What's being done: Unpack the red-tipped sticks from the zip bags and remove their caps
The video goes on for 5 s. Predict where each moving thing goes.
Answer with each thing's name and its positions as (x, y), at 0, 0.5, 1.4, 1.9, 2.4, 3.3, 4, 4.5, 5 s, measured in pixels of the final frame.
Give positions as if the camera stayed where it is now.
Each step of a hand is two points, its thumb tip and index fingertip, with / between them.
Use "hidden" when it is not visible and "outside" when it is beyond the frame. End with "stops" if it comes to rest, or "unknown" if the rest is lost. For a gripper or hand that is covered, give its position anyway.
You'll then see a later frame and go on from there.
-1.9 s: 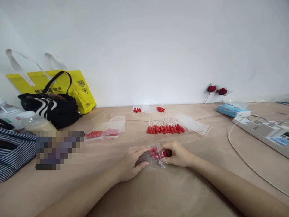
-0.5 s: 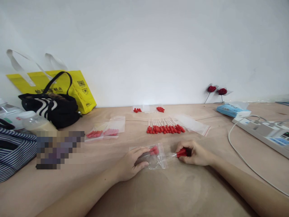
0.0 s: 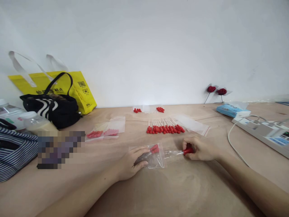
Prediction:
clear zip bag: (149, 157) (146, 155) (141, 156) (141, 156) (141, 156) (141, 156) (146, 155) stops
bunch of red-tipped sticks: (182, 153) (181, 147) (150, 134) hidden hidden (145, 129) stops
left hand: (146, 163)/(151, 152) (143, 161)/(148, 150) (146, 125)/(147, 127) unknown
right hand: (187, 156)/(185, 153) (182, 151)/(183, 151) (153, 135)/(156, 139) (166, 146)/(168, 150) (165, 148)/(166, 152) (164, 150)/(165, 153) (155, 150)/(150, 148) (155, 155)/(152, 149) (154, 161)/(154, 153)

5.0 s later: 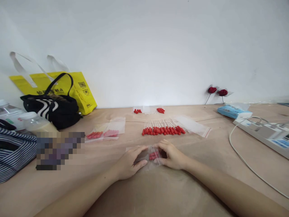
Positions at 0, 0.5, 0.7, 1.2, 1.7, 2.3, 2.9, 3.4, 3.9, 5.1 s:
clear zip bag: (146, 157) (146, 159) (146, 159) (144, 161) (144, 161) (143, 160) (157, 151) (197, 124) (190, 124) (191, 125)
bunch of red-tipped sticks: (150, 157) (165, 150) (176, 145) (157, 141) (139, 133) (139, 129) (140, 129) (141, 129) (142, 130) hidden
left hand: (146, 162)/(150, 149) (146, 162)/(150, 150) (145, 163)/(150, 150) (151, 140)/(154, 144) (142, 130)/(141, 129) (143, 124)/(141, 124) (142, 125)/(141, 125) (141, 122)/(140, 121) (143, 123)/(142, 122) (118, 133)/(116, 136)
right hand: (155, 163)/(155, 155) (169, 154)/(168, 149) (179, 144)/(179, 141) (165, 150)/(158, 148) (158, 149)/(161, 148) (158, 159)/(162, 160) (172, 148)/(176, 150) (208, 120)/(207, 117) (200, 130)/(198, 131) (167, 154)/(167, 156)

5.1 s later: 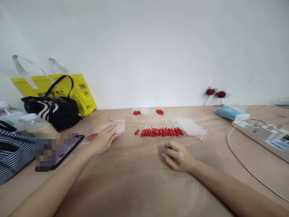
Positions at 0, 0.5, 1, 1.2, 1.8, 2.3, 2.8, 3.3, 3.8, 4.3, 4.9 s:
clear zip bag: (112, 133) (134, 167) (145, 159) (145, 158) (143, 171) (144, 171) (144, 173) (145, 173) (147, 168) (148, 167) (147, 165)
left hand: (118, 134)/(115, 137) (146, 151)/(139, 160) (153, 155)/(157, 149) (152, 155)/(154, 151) (153, 152)/(156, 157) (156, 154)/(158, 159) (159, 158)/(157, 161) (156, 158)/(155, 162) (146, 173)/(152, 157) (146, 170)/(153, 156) (146, 168)/(152, 155)
right hand: (165, 156)/(166, 157) (162, 158)/(164, 159) (162, 158)/(163, 159) (162, 160)/(161, 160) (163, 162)/(160, 163) (163, 160)/(165, 164) (162, 164)/(165, 167) (162, 162)/(166, 166) (167, 164)/(159, 164) (160, 158)/(155, 151) (158, 164)/(160, 157)

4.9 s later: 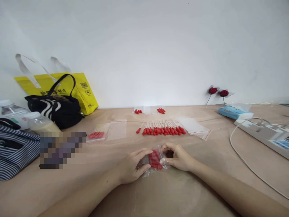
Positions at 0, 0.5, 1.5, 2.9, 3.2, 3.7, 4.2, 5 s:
bunch of red-tipped sticks: (152, 163) (153, 161) (159, 155) (172, 151) (177, 144) (164, 136) (132, 129) (140, 130)
left hand: (148, 166)/(154, 153) (149, 164)/(155, 154) (149, 163)/(154, 153) (144, 160)/(149, 151) (144, 161)/(150, 151) (156, 137)/(159, 142) (139, 125)/(135, 130) (143, 125)/(143, 127)
right hand: (159, 162)/(162, 156) (162, 170)/(154, 156) (163, 159)/(160, 157) (175, 157)/(173, 153) (180, 147)/(177, 144) (166, 139)/(162, 136) (170, 151)/(165, 146) (172, 156)/(166, 156)

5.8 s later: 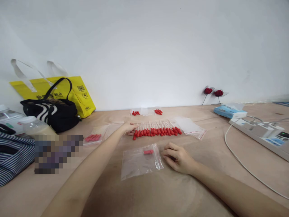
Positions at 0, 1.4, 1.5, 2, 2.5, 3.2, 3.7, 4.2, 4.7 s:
bunch of red-tipped sticks: (144, 153) (146, 156) (146, 156) (150, 157) (176, 141) (141, 141) (138, 130) stops
left hand: (141, 126)/(136, 127) (142, 158)/(145, 151) (143, 159)/(145, 151) (143, 160)/(146, 152) (141, 162)/(144, 149) (145, 138)/(144, 141) (141, 123)/(141, 124) unknown
right hand: (167, 158)/(161, 158) (152, 166)/(152, 160) (152, 164)/(152, 160) (155, 163)/(154, 161) (178, 140)/(178, 139) (155, 158)/(147, 153) (168, 152)/(162, 150) (166, 154)/(162, 152) (167, 154)/(162, 154)

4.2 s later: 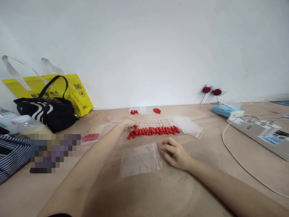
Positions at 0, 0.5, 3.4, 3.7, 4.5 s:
clear zip bag: (91, 136) (91, 136) (132, 167) (137, 167) (142, 157)
right hand: (164, 153)/(160, 151) (165, 153)/(160, 153) (161, 157)/(156, 158) (160, 157)/(155, 158) (162, 156)/(158, 155)

